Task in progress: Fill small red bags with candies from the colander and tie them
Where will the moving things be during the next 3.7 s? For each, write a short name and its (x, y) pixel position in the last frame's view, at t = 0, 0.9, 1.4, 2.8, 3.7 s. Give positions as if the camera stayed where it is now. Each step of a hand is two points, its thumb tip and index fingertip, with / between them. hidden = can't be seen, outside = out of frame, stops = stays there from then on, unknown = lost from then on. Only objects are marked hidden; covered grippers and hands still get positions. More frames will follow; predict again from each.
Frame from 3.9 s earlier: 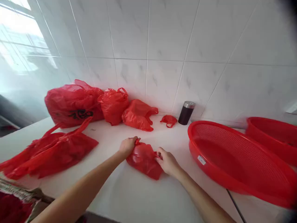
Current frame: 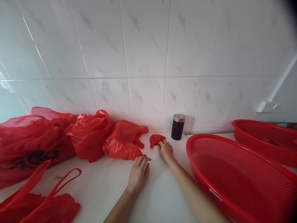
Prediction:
small red plastic bag: (157, 140) (179, 209) (165, 196) (162, 204) (158, 202)
left hand: (147, 164)/(151, 160) (170, 190)/(170, 190) (143, 189)/(147, 174) (152, 185)/(155, 186) (127, 182)/(138, 175)
right hand: (160, 145)/(158, 145) (185, 209)/(186, 213) (185, 198)/(189, 205) (178, 207)/(169, 183) outside/(173, 197)

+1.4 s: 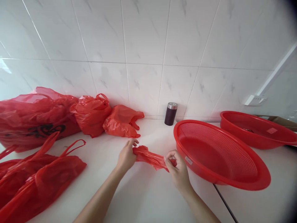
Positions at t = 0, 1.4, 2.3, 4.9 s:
small red plastic bag: (150, 158) (147, 161) (145, 163) (165, 179)
left hand: (135, 156)/(139, 147) (141, 150)/(144, 152) (123, 150)/(132, 147) (144, 150)/(145, 147)
right hand: (165, 159)/(167, 163) (159, 165)/(155, 151) (171, 177)/(157, 161) (216, 159)/(217, 161)

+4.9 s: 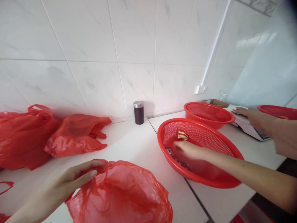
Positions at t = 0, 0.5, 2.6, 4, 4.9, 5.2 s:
small red plastic bag: (122, 195) (120, 196) (130, 184) (130, 192) (95, 169) (90, 170)
handful of red and gold wrapped candies: (181, 138) (173, 152) (131, 182) (131, 182) hidden hidden
handful of dark wrapped candies: (185, 164) (185, 164) hidden (132, 167) hidden hidden
left hand: (95, 169)/(102, 163) (93, 174)/(101, 165) (103, 173)/(108, 155) (108, 174)/(108, 148) (18, 128)/(26, 140) (32, 141)/(48, 140)
right hand: (177, 147)/(178, 149) (172, 162)/(165, 150) (167, 152)/(167, 152) (132, 166)/(126, 154) (151, 111)/(144, 115) (136, 110)/(132, 110)

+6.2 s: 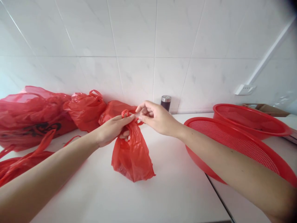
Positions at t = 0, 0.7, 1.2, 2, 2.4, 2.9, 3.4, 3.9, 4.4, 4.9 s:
small red plastic bag: (133, 155) (133, 152) (134, 153) (140, 160) (139, 154) (139, 152) (143, 156) (124, 164) (90, 175) (58, 186)
left hand: (135, 115)/(131, 128) (125, 135)/(131, 140) (125, 142)/(137, 137) (134, 142)/(139, 141) (127, 144)/(127, 146) (116, 142)/(117, 144) (137, 148)/(140, 148) (120, 150)/(121, 158) unknown
right hand: (141, 116)/(139, 113) (137, 121)/(129, 121) (143, 125)/(142, 134) (146, 138)/(145, 140) (157, 139)/(156, 140) (161, 135)/(159, 137) (166, 133)/(166, 136) (142, 147)/(143, 149) (145, 148)/(145, 150) (144, 149)/(145, 151)

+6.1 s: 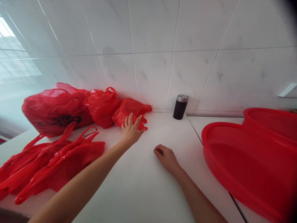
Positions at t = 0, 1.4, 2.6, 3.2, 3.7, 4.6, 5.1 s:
thin red plastic bag: hidden (165, 134) (167, 161) (164, 157) (173, 152) (199, 215) (202, 200)
handful of red candy packets: hidden outside outside outside outside outside (229, 158)
left hand: (144, 128)/(139, 116) (132, 126)/(132, 117) (151, 148)/(156, 145) (132, 140)/(133, 133) (141, 146)/(150, 142) (165, 185)/(176, 176) (165, 175)/(171, 168)
right hand: (157, 151)/(155, 154) (194, 131)/(191, 129) (203, 158)/(192, 155) (186, 170)/(181, 165) (198, 169)/(195, 164) (218, 133)/(215, 126) (219, 159)/(212, 144)

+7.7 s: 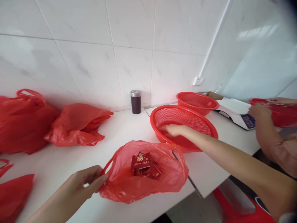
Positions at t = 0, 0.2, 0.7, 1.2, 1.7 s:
thin red plastic bag: hidden (143, 170) (135, 162) (112, 158) (109, 150)
right hand: (165, 134)/(161, 129) (160, 131)/(157, 127) (161, 107)/(162, 105) (113, 99)/(112, 95) (140, 98)/(142, 93)

